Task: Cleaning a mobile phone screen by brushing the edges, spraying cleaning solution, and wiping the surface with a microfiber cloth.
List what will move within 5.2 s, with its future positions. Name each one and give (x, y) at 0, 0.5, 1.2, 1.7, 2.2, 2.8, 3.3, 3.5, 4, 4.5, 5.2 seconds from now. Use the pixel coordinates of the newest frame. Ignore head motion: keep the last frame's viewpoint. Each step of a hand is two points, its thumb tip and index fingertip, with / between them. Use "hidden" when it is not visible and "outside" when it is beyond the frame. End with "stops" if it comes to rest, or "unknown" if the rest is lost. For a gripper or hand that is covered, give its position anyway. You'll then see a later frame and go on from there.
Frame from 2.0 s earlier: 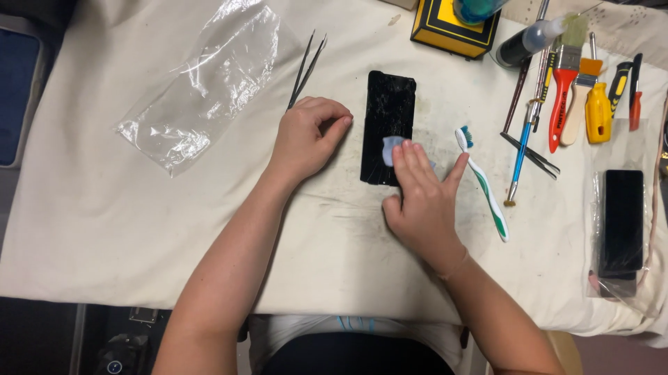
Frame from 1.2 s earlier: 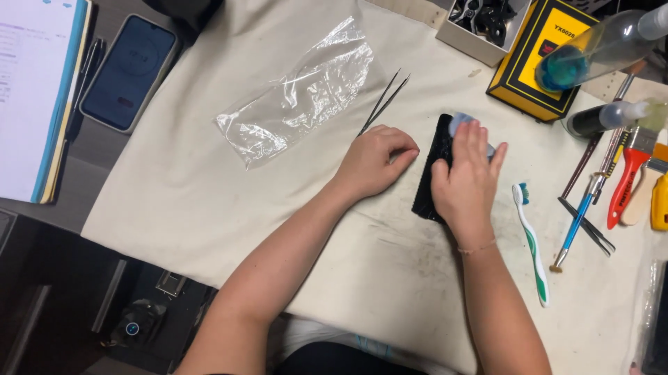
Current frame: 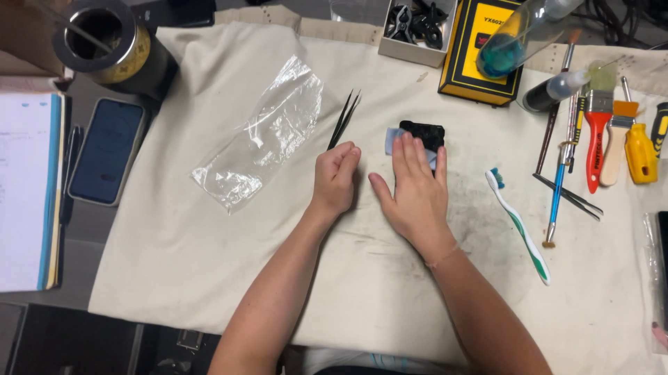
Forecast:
light blue microfiber cloth: (408, 147) (438, 142) (428, 127) (414, 138) (403, 210) (426, 212) (425, 182) (422, 225) (435, 207) (398, 213) (404, 141)
left hand: (354, 149)/(353, 172) (363, 151)/(357, 178) (365, 147)/(368, 168) (362, 150)/(366, 172) (365, 152)/(367, 173) (364, 155)/(366, 177) (370, 159)/(368, 176) stops
right hand: (375, 169)/(401, 134) (404, 162)/(423, 134) (416, 145)/(414, 119) (396, 166)/(401, 131) (390, 251)/(388, 205) (412, 250)/(410, 207) (411, 227)/(410, 181) (419, 262)/(410, 219) (426, 238)/(422, 205) (392, 251)/(388, 206) (394, 181)/(401, 138)

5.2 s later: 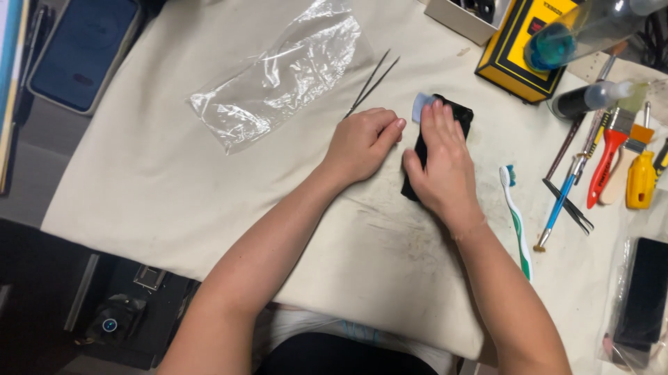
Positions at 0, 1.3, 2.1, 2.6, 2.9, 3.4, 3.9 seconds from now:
light blue microfiber cloth: (430, 110) (444, 104) (463, 113) (448, 112) (435, 142) (448, 102) (448, 98)
right hand: (409, 151)/(427, 107) (420, 145)/(436, 102) (443, 156)/(453, 111) (437, 155)/(443, 110) (428, 181)/(432, 133) (433, 147)/(444, 101) (434, 144)/(445, 97)

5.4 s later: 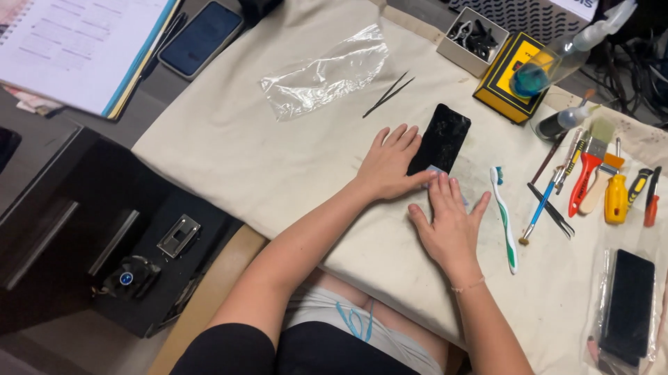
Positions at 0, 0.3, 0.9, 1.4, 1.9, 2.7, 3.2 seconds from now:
black phone screen panel: (439, 144) (438, 147) (446, 144) (452, 147) (478, 165) outside (599, 122)
light blue microfiber cloth: (446, 187) (437, 203) (474, 218) stops
empty clear plastic bag: (325, 75) (325, 75) (325, 75) (325, 75) (325, 75) (417, 161) (421, 197)
left hand: (439, 177)/(418, 138) (439, 174)/(418, 138) (426, 161)/(408, 116) (411, 127)/(434, 147) (428, 143)/(424, 126) (465, 121)/(467, 102) (494, 158)/(498, 141)
right hand: (407, 206)/(428, 180) (423, 218)/(433, 198) (488, 193)/(522, 167) (484, 165)/(509, 144) (484, 161)/(491, 154) (657, 133)/outside (599, 123)/(618, 123)

